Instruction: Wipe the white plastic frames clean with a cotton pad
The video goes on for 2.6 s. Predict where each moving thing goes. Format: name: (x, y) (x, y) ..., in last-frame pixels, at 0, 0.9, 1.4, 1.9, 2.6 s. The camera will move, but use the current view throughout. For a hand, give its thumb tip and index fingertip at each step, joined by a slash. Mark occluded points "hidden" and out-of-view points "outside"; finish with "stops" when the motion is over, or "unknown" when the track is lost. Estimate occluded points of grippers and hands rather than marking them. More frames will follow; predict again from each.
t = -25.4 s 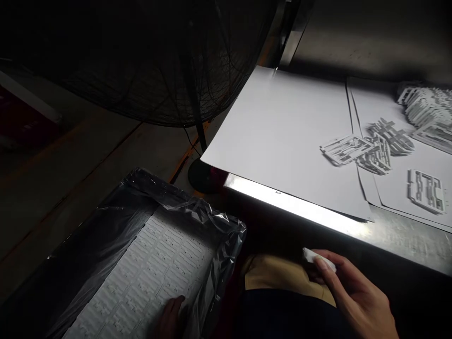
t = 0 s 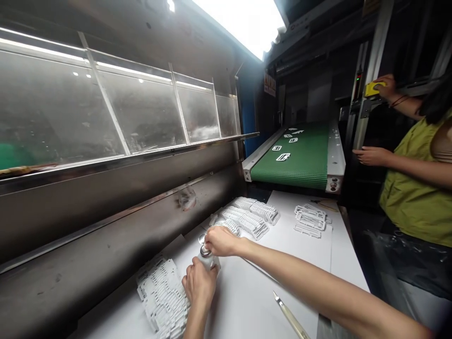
left hand: (212, 263)/(204, 265) (212, 266)/(203, 265) (211, 265)/(203, 265) (211, 254)/(203, 252) (213, 257)/(203, 253)

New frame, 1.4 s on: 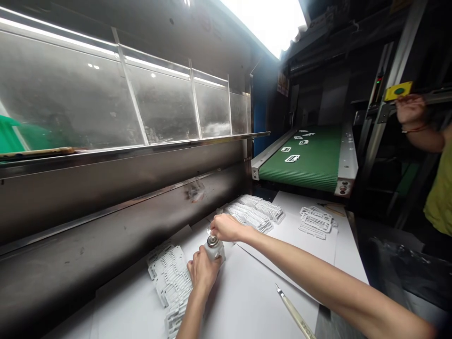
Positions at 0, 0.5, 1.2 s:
left hand: (217, 254)/(209, 254) (218, 244)/(210, 242) (220, 247)/(210, 243)

